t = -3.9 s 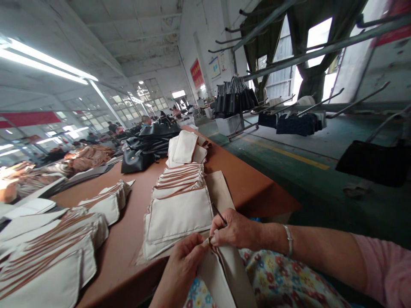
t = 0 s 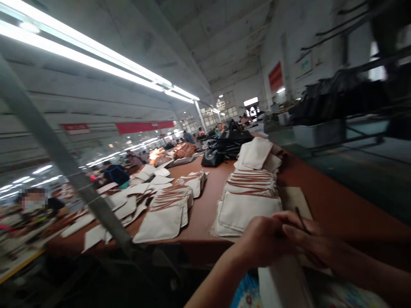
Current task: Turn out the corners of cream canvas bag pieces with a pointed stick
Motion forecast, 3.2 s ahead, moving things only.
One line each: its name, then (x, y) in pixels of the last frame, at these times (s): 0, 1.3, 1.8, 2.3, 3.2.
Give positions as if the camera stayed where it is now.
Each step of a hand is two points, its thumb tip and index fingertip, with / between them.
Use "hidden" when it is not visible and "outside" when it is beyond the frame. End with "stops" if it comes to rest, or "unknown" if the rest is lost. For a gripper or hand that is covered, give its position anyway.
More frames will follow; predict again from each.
dark pointed stick: (302, 222) (314, 226) (319, 231) (340, 258) (334, 242)
cream canvas bag piece with brown trim: (284, 281) (315, 281) (317, 285) (316, 284) (326, 291)
left hand: (305, 250)/(300, 251) (304, 250)/(301, 261) (304, 245)/(302, 263) (309, 241)/(323, 272) (316, 256)/(304, 269)
right hand: (287, 228)/(275, 223) (299, 240)/(306, 249) (307, 251)/(301, 250) (318, 257)/(314, 260) (318, 261)/(322, 268)

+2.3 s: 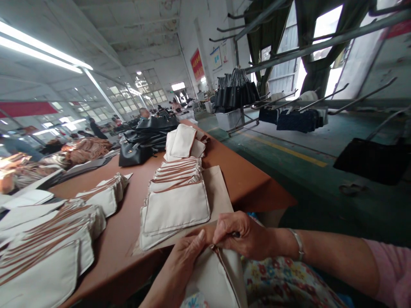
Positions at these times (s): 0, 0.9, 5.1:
dark pointed stick: (232, 234) (230, 220) (221, 230)
cream canvas bag piece with brown trim: (217, 277) (226, 276) (235, 290)
left hand: (211, 234)/(223, 256) (217, 245)/(210, 263) (218, 262)/(214, 266)
right hand: (218, 246)/(217, 249) (219, 250)/(224, 250) (221, 256)/(223, 255)

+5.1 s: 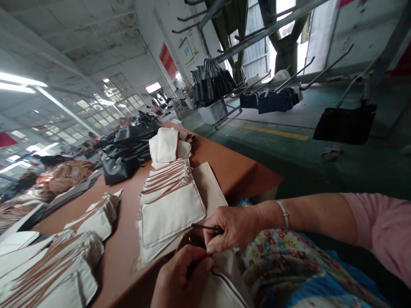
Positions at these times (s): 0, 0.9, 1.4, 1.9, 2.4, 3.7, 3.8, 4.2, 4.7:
dark pointed stick: (209, 228) (199, 216) (157, 242) (174, 151) (192, 165) (181, 214) (174, 222) (175, 241) (193, 267)
cream canvas bag piece with brown trim: (225, 282) (216, 248) (167, 248) (153, 140) stops
cream canvas bag piece with brown trim: (172, 214) (172, 214) (172, 214) (172, 214) (170, 219) (186, 262) (176, 277) outside (197, 276)
right hand: (210, 254)/(214, 252) (194, 231)/(190, 220) (158, 274)/(163, 262) (169, 159)/(172, 161) (188, 173)/(188, 174) (167, 248)/(163, 245) (163, 258)/(159, 250) (151, 287)/(163, 271) (188, 254)/(185, 256)

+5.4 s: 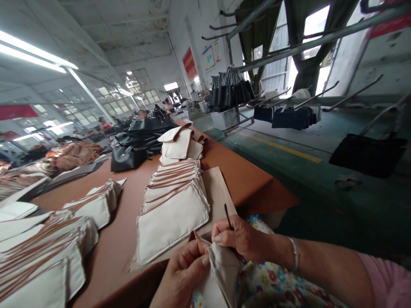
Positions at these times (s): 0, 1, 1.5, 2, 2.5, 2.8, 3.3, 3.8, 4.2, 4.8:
dark pointed stick: (229, 221) (221, 227) (239, 271) (236, 223) (236, 223) (231, 214) (243, 213) (205, 228) (224, 210) (223, 228)
cream canvas bag piece with brown trim: (222, 278) (223, 276) (220, 287) (232, 283) (241, 283) (244, 282) (242, 284) (240, 302) (221, 301) outside
left hand: (214, 256)/(211, 261) (209, 249)/(212, 261) (211, 259)/(216, 249) (220, 253)/(227, 265) (216, 254)/(214, 270) (219, 252)/(218, 269) (197, 273)/(194, 290) (206, 241)/(208, 249) (178, 292)/(174, 298) (200, 286)/(199, 273)
right hand: (217, 243)/(219, 250) (218, 248)/(215, 246) (227, 260)/(216, 260) (224, 245)/(226, 249) (221, 261)/(227, 260) (222, 230)/(227, 255) (234, 245)/(237, 247) (204, 273)/(200, 250) (224, 236)/(221, 228) (211, 279)/(204, 242)

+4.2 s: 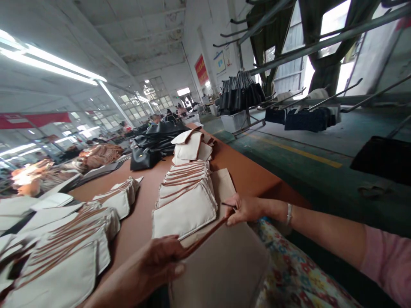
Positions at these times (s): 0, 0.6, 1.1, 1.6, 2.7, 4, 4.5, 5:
dark pointed stick: (230, 205) (227, 219) (229, 225) (230, 218) (254, 271) (234, 218) (213, 174) (201, 150)
cream canvas bag piece with brown trim: (222, 267) (222, 273) (226, 275) (233, 272) (231, 278) (232, 265) (202, 174) (188, 133)
left hand: (188, 265)/(185, 271) (206, 261)/(206, 254) (217, 250)/(214, 260) (223, 248)/(220, 262) (226, 249)/(220, 268) unknown
right hand: (228, 228)/(226, 221) (216, 258)/(210, 230) (221, 253)/(221, 243) (220, 243)/(229, 244) (238, 258)/(239, 267) (223, 247)/(223, 244) (199, 266)/(196, 258) (192, 160)/(197, 164)

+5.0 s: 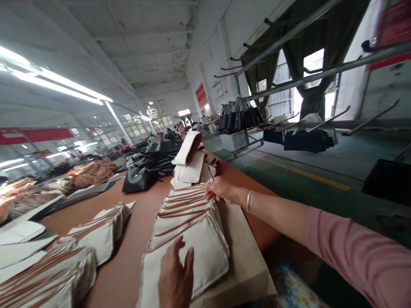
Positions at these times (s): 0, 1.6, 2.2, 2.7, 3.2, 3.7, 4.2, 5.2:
dark pointed stick: (212, 175) (239, 246) outside (258, 263) outside outside outside (278, 296)
cream canvas bag piece with brown trim: (193, 255) outside outside outside outside outside outside hidden
left hand: (192, 243)/(187, 233) outside outside outside outside outside outside unknown
right hand: (201, 188)/(206, 193) (230, 284)/(212, 282) outside (250, 292)/(253, 297) outside outside outside outside

